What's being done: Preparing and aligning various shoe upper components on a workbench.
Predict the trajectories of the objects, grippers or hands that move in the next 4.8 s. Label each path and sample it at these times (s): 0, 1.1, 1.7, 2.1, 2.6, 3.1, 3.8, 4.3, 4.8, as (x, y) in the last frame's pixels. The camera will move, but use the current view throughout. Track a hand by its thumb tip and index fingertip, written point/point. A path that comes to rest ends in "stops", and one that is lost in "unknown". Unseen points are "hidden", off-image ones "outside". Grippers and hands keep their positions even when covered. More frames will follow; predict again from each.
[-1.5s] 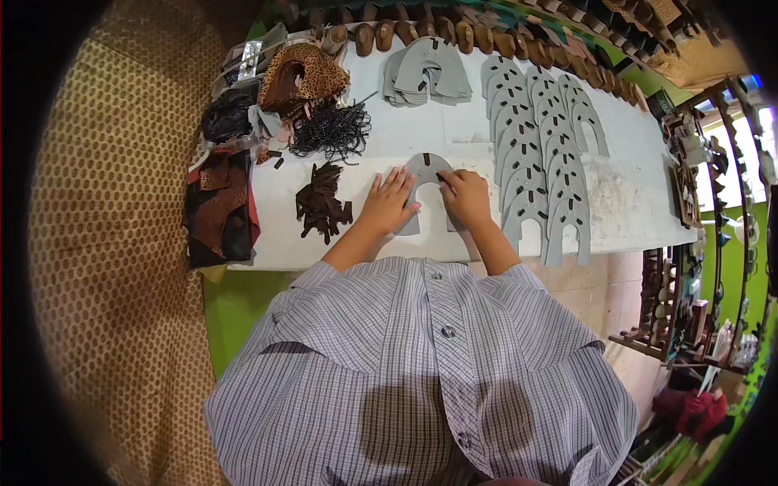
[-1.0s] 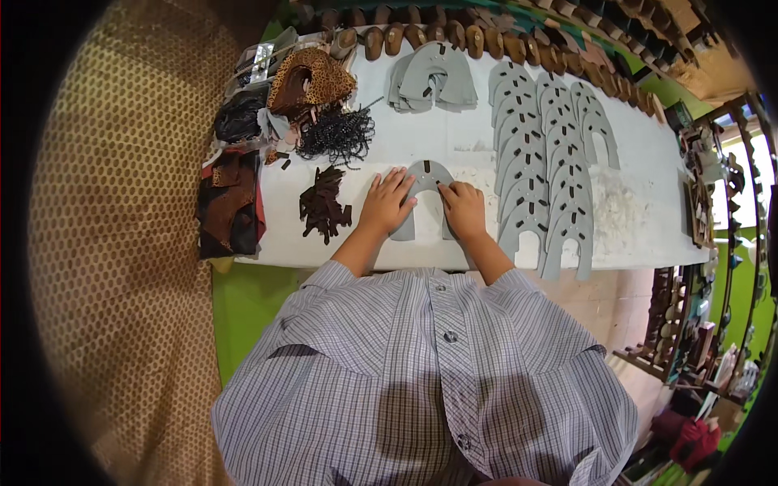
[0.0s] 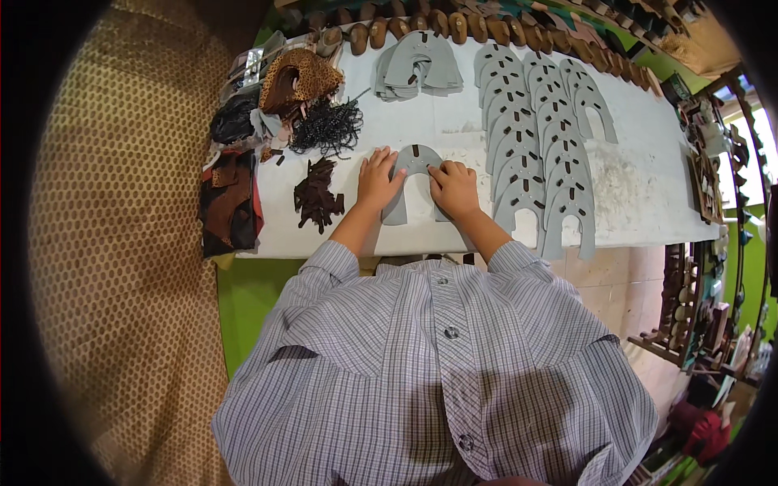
left hand: (403, 171)/(396, 153) (419, 168)/(402, 136) (428, 146)/(425, 139) (419, 164)/(421, 162) (424, 169)/(420, 168) (424, 166)/(419, 166) (416, 161)/(419, 158) (423, 163)/(416, 136) (426, 157)/(417, 133)

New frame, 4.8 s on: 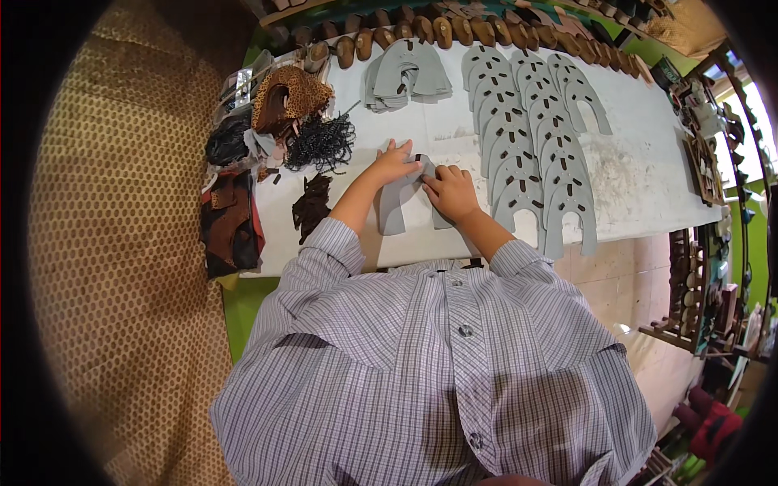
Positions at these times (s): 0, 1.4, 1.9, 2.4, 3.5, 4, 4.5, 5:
left hand: (420, 165)/(410, 142) (419, 176)/(414, 174) (411, 171)/(407, 172) (413, 155)/(409, 157) (423, 201)/(413, 171) (420, 231)/(404, 200) (387, 257)/(379, 241) (347, 234)/(339, 224)
right hand: (428, 189)/(426, 179) (438, 189)/(437, 179) (433, 190)/(430, 180) (432, 190)/(426, 181) (434, 188)/(429, 176) (435, 218)/(441, 187) (351, 216)/(347, 203) (357, 211)/(354, 207)

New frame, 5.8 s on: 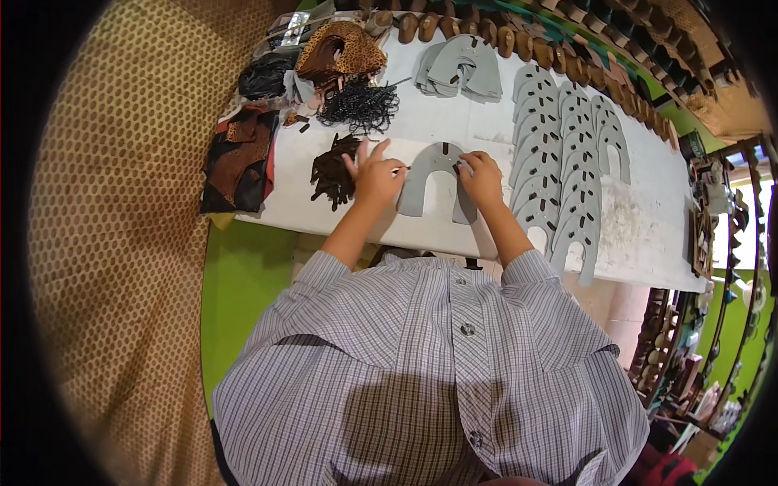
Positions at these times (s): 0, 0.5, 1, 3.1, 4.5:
gray U-shaped shoe upper: (441, 162) (444, 160) (439, 158) (425, 168) (438, 158)
small dark brown strip: (400, 168) (432, 160) (432, 162) (414, 166) (428, 165)
left hand: (402, 172)/(401, 171) (426, 163)/(421, 163) (428, 168)/(426, 167) (415, 171)/(418, 164) (426, 175)/(429, 169)
right hand: (463, 167)/(463, 158) (454, 162)/(459, 147) (441, 163)/(445, 149) (435, 167)/(438, 163) (432, 159)/(449, 164)

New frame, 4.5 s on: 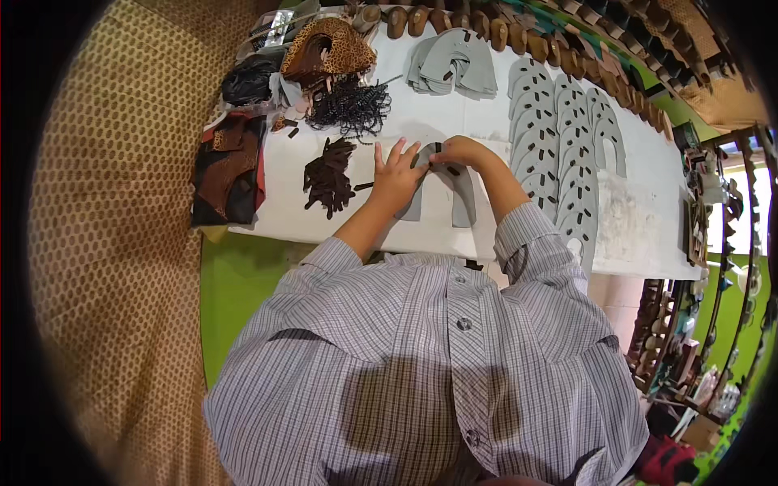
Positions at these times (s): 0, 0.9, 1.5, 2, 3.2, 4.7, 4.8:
gray U-shaped shoe upper: (434, 158) (440, 161) (439, 161) (439, 161) (440, 163) (628, 142) (625, 140)
left hand: (422, 176)/(425, 170) (427, 191)/(424, 167) (434, 204)/(425, 170) (436, 209)/(423, 170) (398, 217)/(400, 208) (623, 124)/(620, 122) (616, 134)/(614, 133)
right hand: (428, 159)/(444, 163) (449, 157)/(456, 140) (451, 196)/(462, 172) (446, 204)/(459, 175) (456, 224)/(455, 211) (657, 151)/(654, 146) (648, 154)/(646, 151)

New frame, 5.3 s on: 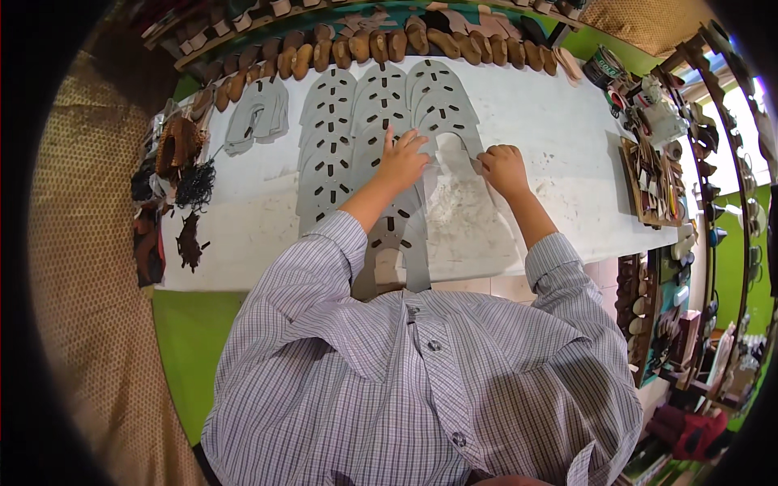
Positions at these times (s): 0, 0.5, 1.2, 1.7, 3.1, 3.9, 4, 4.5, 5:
gray U-shaped shoe upper: (259, 97) (259, 97) (259, 97) (259, 97) (242, 203) (252, 202) stops
small dark brown strip: (205, 245) (205, 245) (205, 245) (205, 245) (205, 245) (205, 245) (205, 245) (209, 244) (233, 236)
left hand: (422, 165)/(421, 165) (426, 191)/(428, 174) (278, 160)/(275, 147) (237, 138)/(242, 138) (249, 253)/(248, 232) (262, 262)/(252, 232) (259, 265)/(251, 236) (215, 246)/(213, 241) (239, 242)/(236, 240)
right hand: (482, 164)/(481, 160) (467, 180)/(473, 166) (331, 168)/(329, 155) (282, 137)/(280, 128) (266, 238)/(266, 220) (276, 256)/(279, 225) (278, 257)/(282, 229) (268, 242)/(272, 237) (254, 240)/(256, 234)

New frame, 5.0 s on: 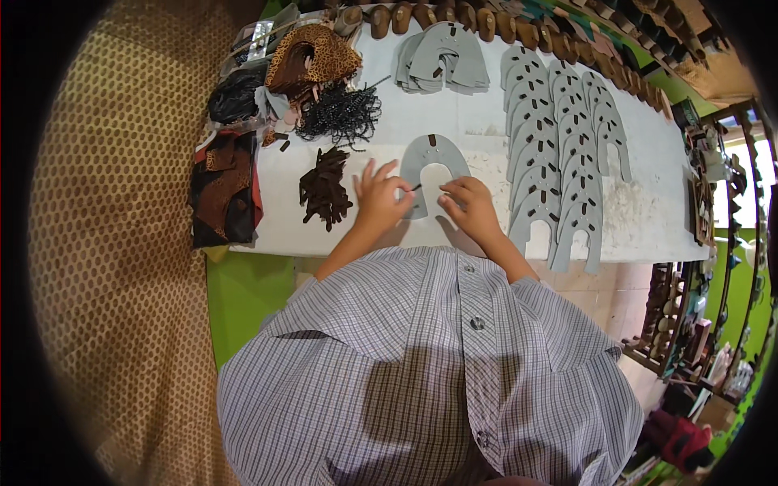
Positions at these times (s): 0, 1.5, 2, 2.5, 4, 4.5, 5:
gray U-shaped shoe upper: (434, 153) (439, 149) (439, 149) (439, 149) (446, 161) stops
small dark brown strip: (413, 188) (450, 155) (447, 156) (449, 158) (456, 159) stops
left hand: (406, 198)/(402, 195) (436, 156)/(430, 142) (439, 158)/(429, 143) (438, 161)/(429, 147) (446, 163)/(437, 155) (439, 159)/(434, 157) (438, 158)/(433, 158)
right hand: (445, 199)/(445, 192) (450, 161)/(452, 156) (454, 165)/(449, 155) (456, 166)/(449, 156) (453, 178)/(452, 168) stops

